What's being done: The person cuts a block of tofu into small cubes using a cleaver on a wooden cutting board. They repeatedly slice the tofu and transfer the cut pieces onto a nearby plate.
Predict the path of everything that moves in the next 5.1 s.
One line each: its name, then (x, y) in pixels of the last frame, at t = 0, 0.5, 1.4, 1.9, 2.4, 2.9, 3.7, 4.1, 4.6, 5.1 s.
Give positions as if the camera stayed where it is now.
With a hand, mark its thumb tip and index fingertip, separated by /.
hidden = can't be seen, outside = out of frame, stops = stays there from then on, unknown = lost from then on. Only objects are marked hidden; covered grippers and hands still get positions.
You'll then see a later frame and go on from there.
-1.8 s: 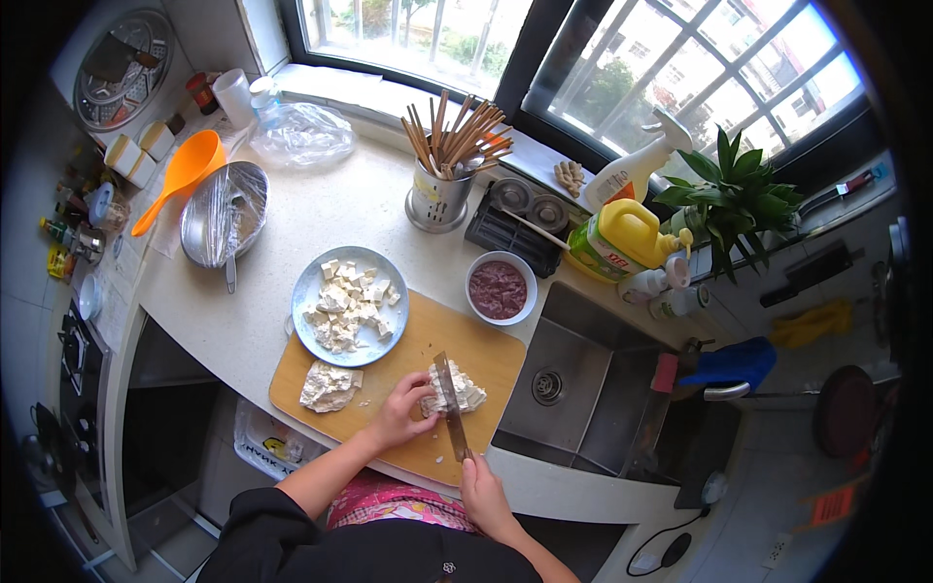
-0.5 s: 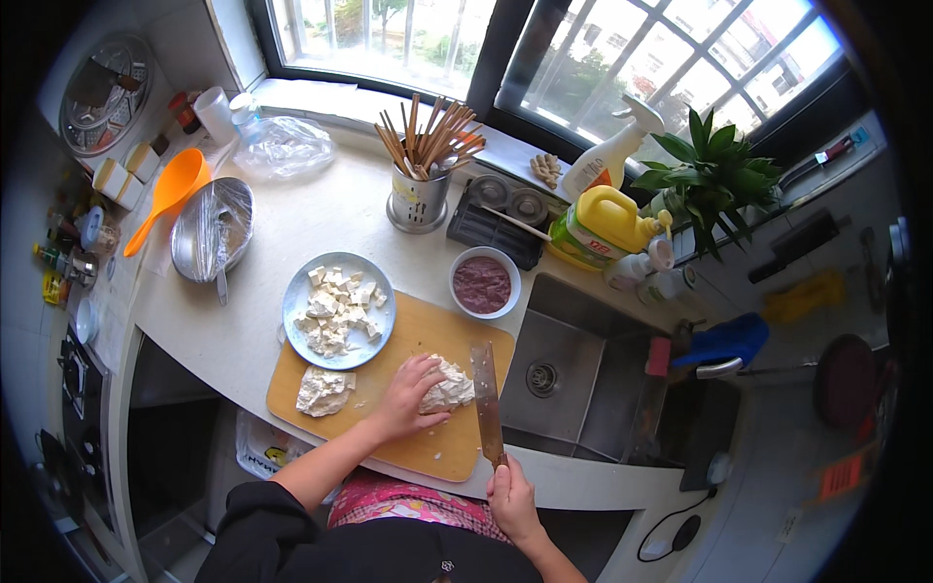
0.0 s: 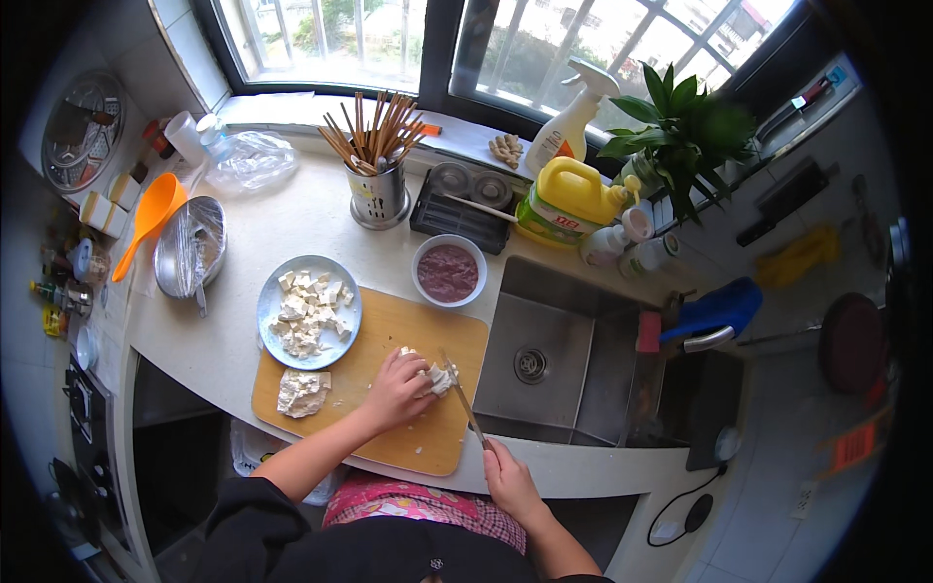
steel cleaver with black handle: (464, 401) (460, 396) (445, 395) (426, 402) (409, 406) (402, 408) (411, 414) (395, 393) (363, 364) (371, 375)
white tofu block: (430, 373) (431, 370) (415, 372) (420, 373) (406, 378) (396, 381) (383, 381) stops
left hand: (432, 396)/(428, 382) (422, 398)/(415, 390) (409, 406)/(405, 393) (398, 408)/(396, 395) (383, 412)/(378, 400) (391, 412)/(387, 401) (372, 417)/(367, 404) (341, 397)/(366, 377) (303, 340)/(317, 306) (341, 360)/(336, 324)
right hand: (486, 453)/(486, 441) (486, 447)/(484, 434) (468, 442)/(455, 448) (450, 450)/(440, 453) (434, 464)/(430, 454) (422, 458)/(421, 448) (437, 469)/(433, 467) (437, 431)/(423, 447) (405, 398)/(395, 421) (410, 421)/(398, 398)

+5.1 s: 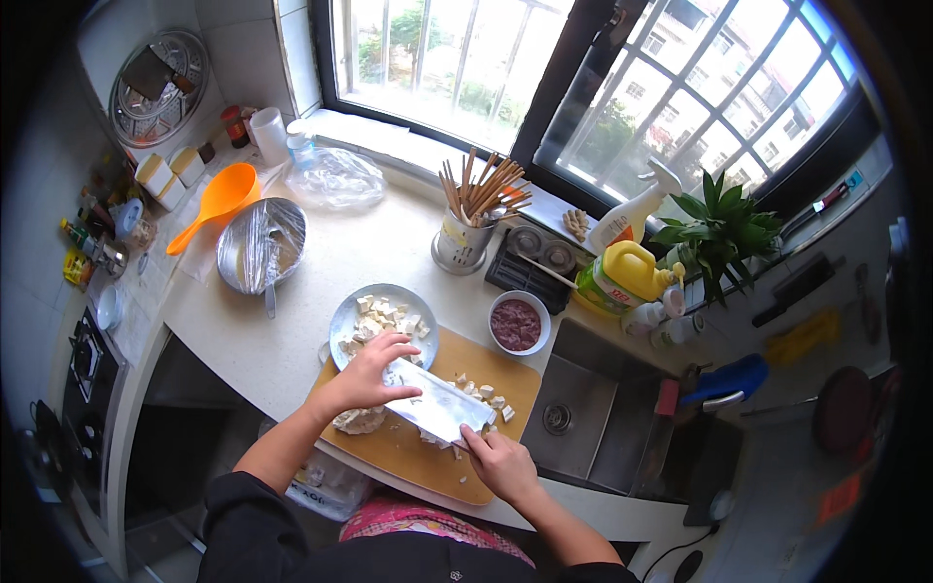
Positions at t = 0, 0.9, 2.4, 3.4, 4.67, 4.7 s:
steel cleaver with black handle: (437, 404) (501, 418) (416, 345) (437, 338) (503, 411) (505, 411)
white tofu block: (475, 404) (476, 413) (436, 430) stops
left hand: (414, 386)/(413, 352) (459, 404)/(461, 386) (397, 335)/(393, 320) (372, 361)/(386, 333) (385, 339)/(383, 326) (383, 341)/(382, 327)
right hand: (466, 450)/(461, 428) (526, 467)/(529, 450) (440, 387)/(437, 394) (457, 388)/(454, 383) (533, 475)/(534, 448) (535, 478)/(536, 450)

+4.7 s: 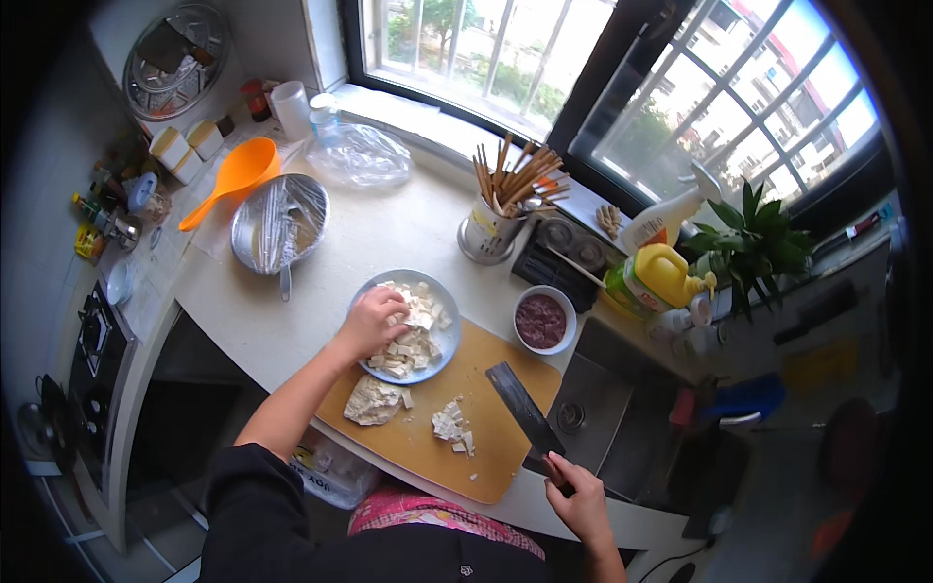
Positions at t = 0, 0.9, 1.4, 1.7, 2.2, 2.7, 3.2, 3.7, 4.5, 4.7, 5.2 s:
steel cleaver with black handle: (525, 412) (542, 477) (471, 434) (503, 426) (533, 435) (485, 452) (456, 445) (439, 356) (504, 394) (534, 401) (554, 406)
left hand: (404, 330)/(404, 315) (462, 449)/(470, 436) (444, 441)/(437, 420) (441, 434)/(436, 417) (451, 441)/(447, 420) (469, 442)/(455, 418) (457, 434)/(456, 419) (415, 326)/(412, 320) (387, 414)/(373, 383) (399, 410)/(382, 382) (391, 408)/(369, 387)
right hand: (548, 483)/(553, 455) (541, 498)/(546, 476) (521, 467)/(512, 448) (537, 470)/(533, 451) (541, 480)/(539, 482) (494, 493)/(491, 499) (462, 489)/(460, 496) (453, 406)/(451, 416) (518, 445)/(513, 453) (544, 451)/(538, 458) (560, 455)/(554, 463)

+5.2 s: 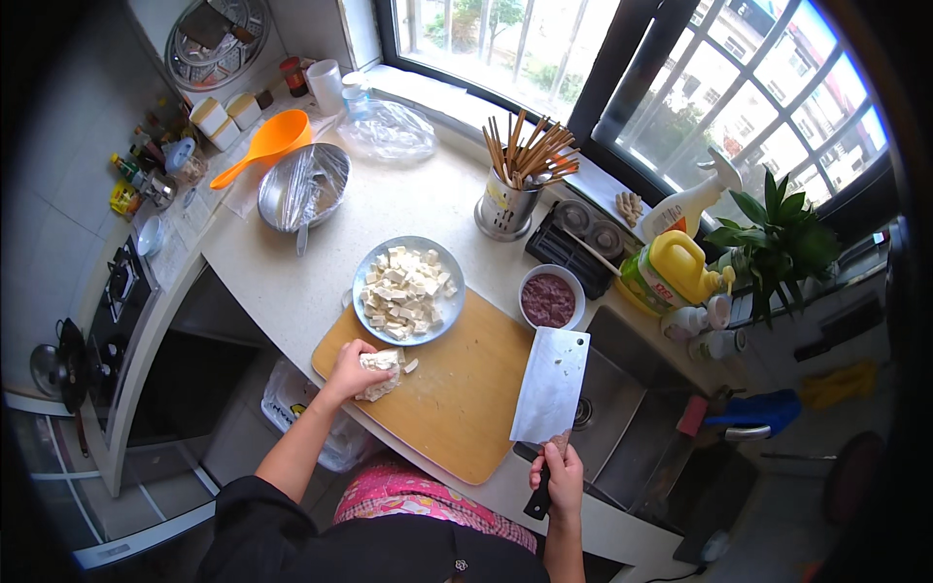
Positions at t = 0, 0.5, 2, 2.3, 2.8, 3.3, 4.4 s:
steel cleaver with black handle: (551, 389) (570, 395) (508, 407) (513, 400) (506, 398) (505, 398) (490, 400)
white tofu block: (379, 372) (409, 385) (488, 387) stops
left hand: (390, 374)/(372, 351) (417, 396)/(411, 373) (458, 413)/(471, 385) (460, 412)/(472, 384) (460, 412)/(473, 384) (464, 411)/(474, 383) (465, 405)/(470, 379)
right hand: (551, 442)/(543, 451) (566, 447)/(557, 453) (508, 459)/(515, 445) (513, 459)/(516, 445) (511, 460)/(515, 445) (511, 459)/(514, 444) (496, 457)/(498, 444)

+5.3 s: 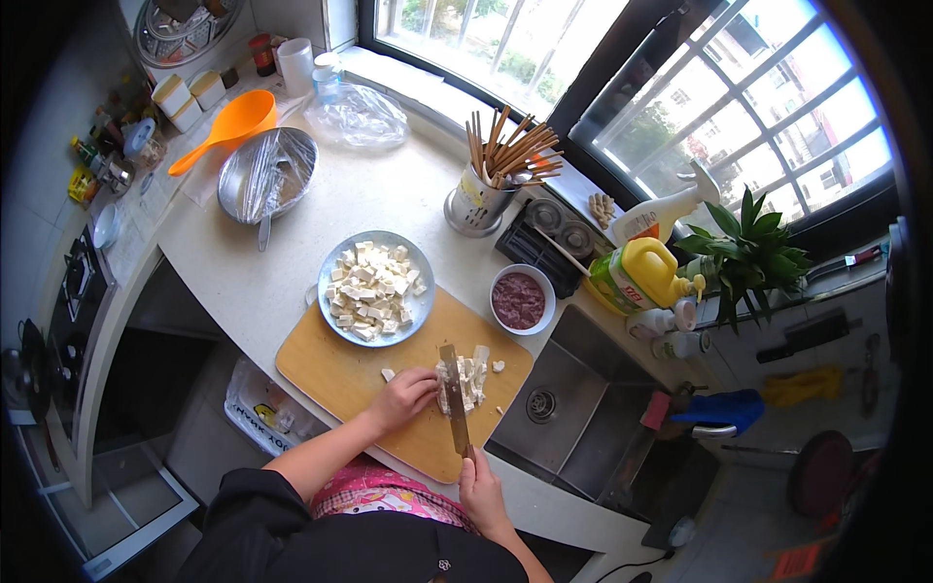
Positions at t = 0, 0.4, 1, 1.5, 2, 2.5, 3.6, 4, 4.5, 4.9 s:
steel cleaver with black handle: (455, 401) (462, 402) (483, 397) (410, 314) (402, 327) (414, 334) (417, 356) (466, 415) (474, 456) (504, 447)
left hand: (434, 394)/(435, 385) (430, 394)/(441, 380) (414, 390)/(439, 371) (348, 328)/(376, 299) (348, 343)/(400, 323) (396, 332)/(415, 315) (389, 335)/(394, 329) (444, 385)/(452, 382) (445, 400)/(488, 371) (431, 399)/(473, 378)
right hand: (465, 461)/(466, 447) (471, 464)/(469, 451) (497, 453)/(481, 449) (440, 361)/(429, 375) (429, 391)/(427, 361) (447, 393)/(429, 362) (442, 410)/(432, 384) (472, 470)/(476, 445) (490, 522)/(498, 497) (501, 512)/(512, 491)

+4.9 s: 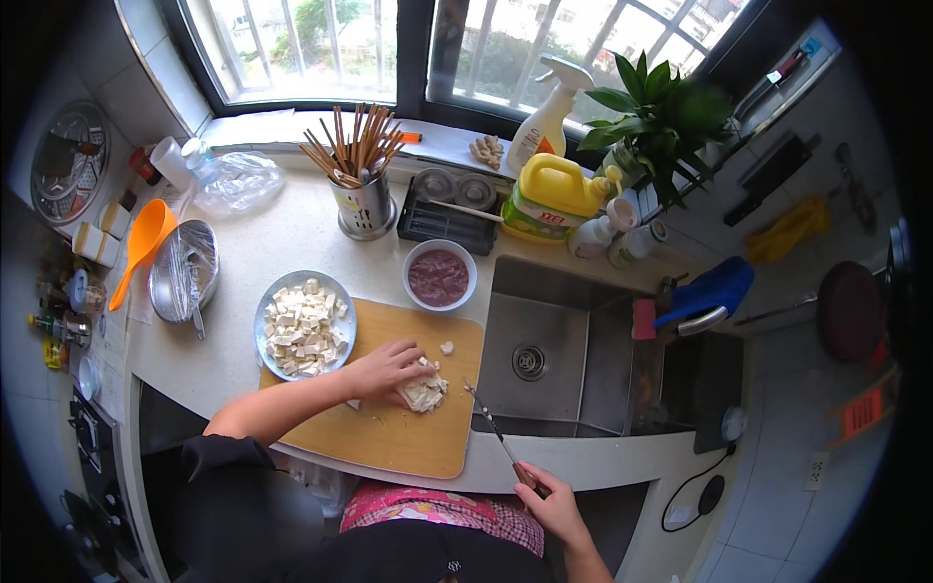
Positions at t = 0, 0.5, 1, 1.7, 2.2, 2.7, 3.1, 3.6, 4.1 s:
steel cleaver with black handle: (491, 423) (452, 399) (441, 390) (437, 388) (429, 393) (426, 401) (416, 405) (404, 409) (408, 411)
white tofu block: (423, 388) (422, 392) (418, 391) (409, 392) (409, 391) (405, 390) stops
left hand: (406, 404)/(434, 369) (419, 411)/(433, 376) (415, 418)/(412, 384) (406, 419)/(405, 386) (401, 420)/(397, 392) (394, 417)/(389, 403) (390, 414)/(388, 405) (367, 410)/(368, 400) (369, 410)/(364, 400)
right hand: (515, 487)/(519, 463) (477, 451)/(480, 429) (464, 446)/(465, 428) (460, 448)/(459, 434) (450, 456)/(451, 445) (447, 461)/(446, 448) (439, 462)/(439, 449) (429, 460)/(430, 447) (436, 469)/(436, 458)

